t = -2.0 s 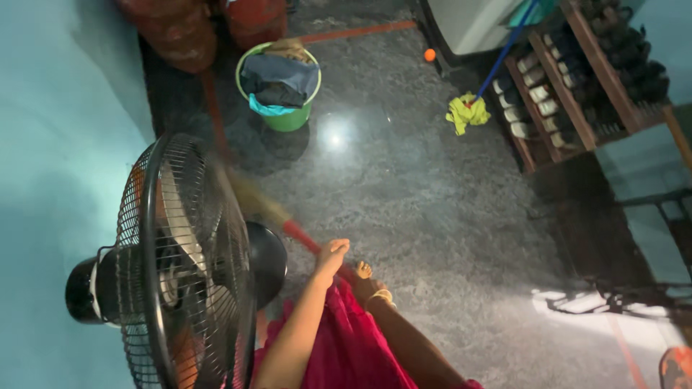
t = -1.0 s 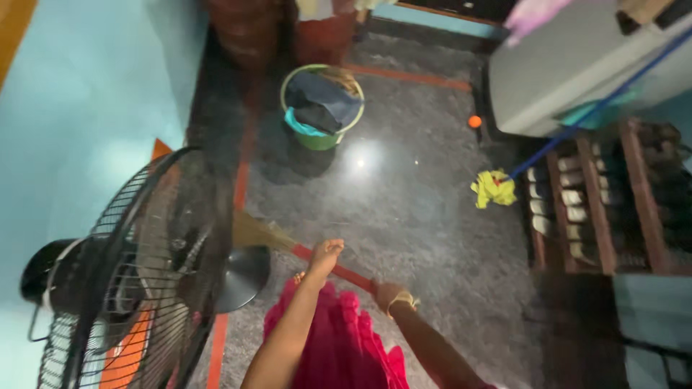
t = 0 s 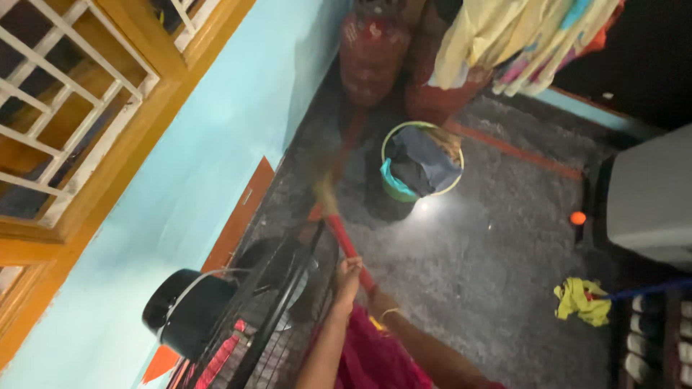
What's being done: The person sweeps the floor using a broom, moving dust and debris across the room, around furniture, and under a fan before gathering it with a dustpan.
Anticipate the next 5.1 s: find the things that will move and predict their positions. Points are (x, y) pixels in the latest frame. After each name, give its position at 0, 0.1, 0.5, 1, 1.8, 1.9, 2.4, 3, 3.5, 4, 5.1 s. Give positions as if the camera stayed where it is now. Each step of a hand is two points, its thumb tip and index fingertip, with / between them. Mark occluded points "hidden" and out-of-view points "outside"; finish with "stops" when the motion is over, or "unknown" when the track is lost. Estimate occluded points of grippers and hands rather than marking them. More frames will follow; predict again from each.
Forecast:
grass broom with red handle: (337, 227) (331, 231) (367, 188) (418, 264) (453, 330) (473, 374) (438, 346) outside (410, 297) (539, 284) (489, 183)
green bucket of clothes: (422, 161) (422, 161) (422, 161) (422, 161) (422, 161) (422, 161) (422, 161) (422, 161) (422, 161) (422, 161) (424, 136)
left hand: (363, 260)/(361, 256) (364, 255)/(362, 251) (375, 247)/(373, 245) (403, 250)/(403, 247) (458, 332)/(460, 332) (456, 342)/(458, 341) outside outside/(454, 388) (456, 341)/(456, 337) (450, 281)/(449, 282) (419, 179)/(421, 177)
right hand: (365, 292)/(367, 286) (381, 271)/(383, 267) (387, 235)/(389, 233) (430, 331)/(432, 334) outside outside outside outside (422, 384)/(428, 383) (476, 339)/(464, 341) (457, 196)/(458, 201)

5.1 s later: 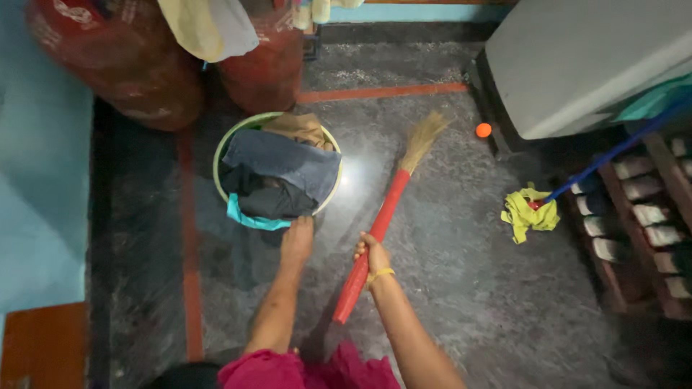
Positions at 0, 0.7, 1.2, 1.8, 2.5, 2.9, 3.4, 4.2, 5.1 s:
grass broom with red handle: (394, 194) (336, 203) (235, 244) (369, 279) (473, 388) (420, 367) outside outside (566, 317)
green bucket of clothes: (278, 171) (264, 183) (138, 282) (182, 255) stops
left hand: (306, 230)/(307, 225) (288, 223)/(285, 225) (212, 285)/(211, 286) (307, 280)/(302, 275) (385, 388)/(383, 376) outside outside (516, 379)/(509, 360) (514, 283)/(505, 266)
right hand: (362, 234)/(365, 241) (335, 259)/(338, 259) (295, 296)/(298, 276) (345, 342)/(345, 343) outside outside outside outside (554, 377)/(544, 381)

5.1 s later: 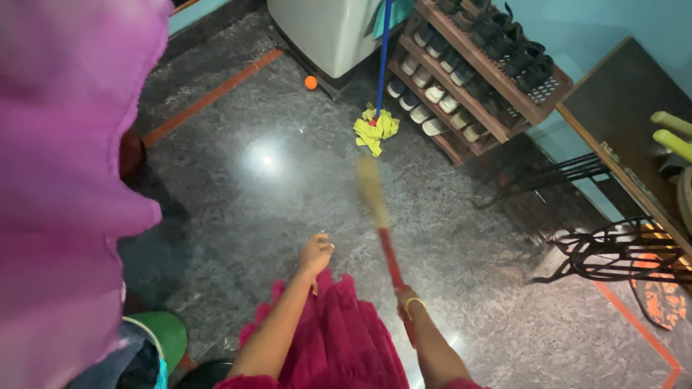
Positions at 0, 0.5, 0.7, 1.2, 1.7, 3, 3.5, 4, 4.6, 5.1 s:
grass broom with red handle: (385, 240) (307, 233) (348, 221) (299, 184) (316, 134) (312, 125) (353, 172) (341, 195) (397, 233) (454, 305)
left hand: (333, 244)/(326, 235) (343, 213)/(336, 204) (345, 203)/(338, 196) (334, 179)/(328, 174) (295, 138)/(290, 134) (310, 122)/(304, 117) (319, 157)/(314, 152) (321, 186)/(320, 180) (381, 227)/(387, 220) (421, 271)/(423, 266)
right hand: (390, 284)/(391, 288) (371, 260)/(376, 246) (387, 230)/(392, 219) (361, 210)/(364, 197) (328, 165)/(330, 152) (328, 148)/(329, 161) (350, 202)/(348, 213) (357, 241)/(357, 245) (394, 301)/(404, 295) (448, 369)/(452, 371)

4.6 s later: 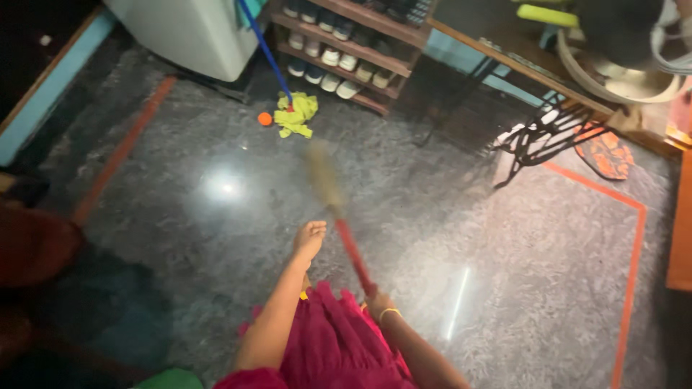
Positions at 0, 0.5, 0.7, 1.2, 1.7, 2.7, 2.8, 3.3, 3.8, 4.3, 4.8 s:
grass broom with red handle: (343, 227) (422, 265) (448, 267) (379, 283) (355, 201) (311, 202) (320, 197) (343, 115) (360, 117) (373, 162) (308, 172)
left hand: (323, 231)/(326, 222) (376, 254)/(377, 248) (386, 264)/(388, 257) (386, 263)/(387, 257) (356, 230)/(357, 224) (313, 184)/(314, 179) (316, 176)/(317, 171) (326, 142)/(327, 139) (321, 138)/(323, 135) (310, 160)/(315, 158) (316, 180)/(320, 179)
right hand: (364, 291)/(373, 280) (436, 325)/(442, 324) (438, 310)/(447, 309) (417, 315)/(417, 308) (373, 259)/(383, 257) (349, 225)/(353, 217) (361, 215)/(364, 209) (346, 149)/(352, 149) (341, 143)/(339, 152) (363, 194)/(363, 201) (327, 226)/(335, 222)

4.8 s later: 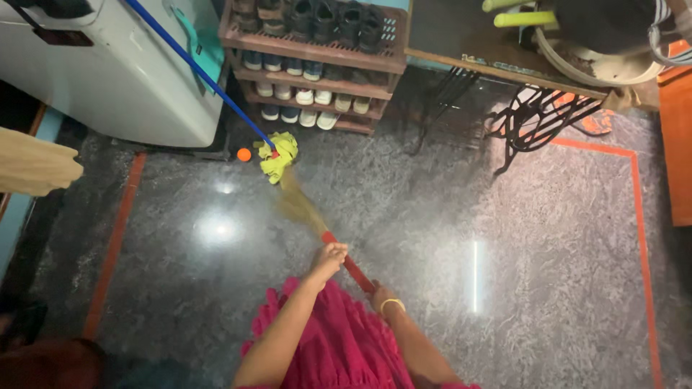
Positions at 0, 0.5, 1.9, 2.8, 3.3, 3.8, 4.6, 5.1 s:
grass broom with red handle: (329, 239) (426, 255) (345, 141) outside outside outside outside outside
blue-handled mop with yellow head: (200, 73) (200, 73) (200, 73) (154, 14) (151, 20) (96, 0) (87, 68) (90, 63)
left hand: (344, 252)/(346, 248) (359, 268)/(360, 263) (296, 160)/(299, 155) (163, 13)/(150, 11) outside outside (38, 20)/(29, 28) (38, 16)/(14, 19)
right hand: (366, 291)/(370, 283) (416, 290)/(425, 289) (352, 124)/(348, 126) outside outside outside outside outside

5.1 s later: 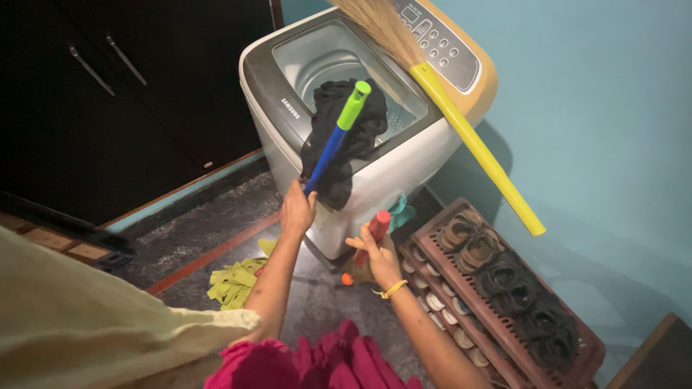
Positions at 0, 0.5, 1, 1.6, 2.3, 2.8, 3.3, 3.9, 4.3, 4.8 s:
grass broom with red handle: (371, 238) (373, 241) (375, 245) (377, 271) (382, 352) outside outside outside outside outside
blue-handled mop with yellow head: (313, 182) (299, 163) (298, 163) (283, 170) stops
left hand: (314, 192)/(300, 182) (301, 175)/(292, 167) (303, 172)/(288, 160) (356, 246)/(358, 239) (396, 360)/(399, 362) outside outside outside outside outside
right hand: (366, 229)/(364, 226) (366, 236)/(366, 232) (366, 239)/(367, 238) (366, 280)/(370, 265) outside outside outside outside outside outside

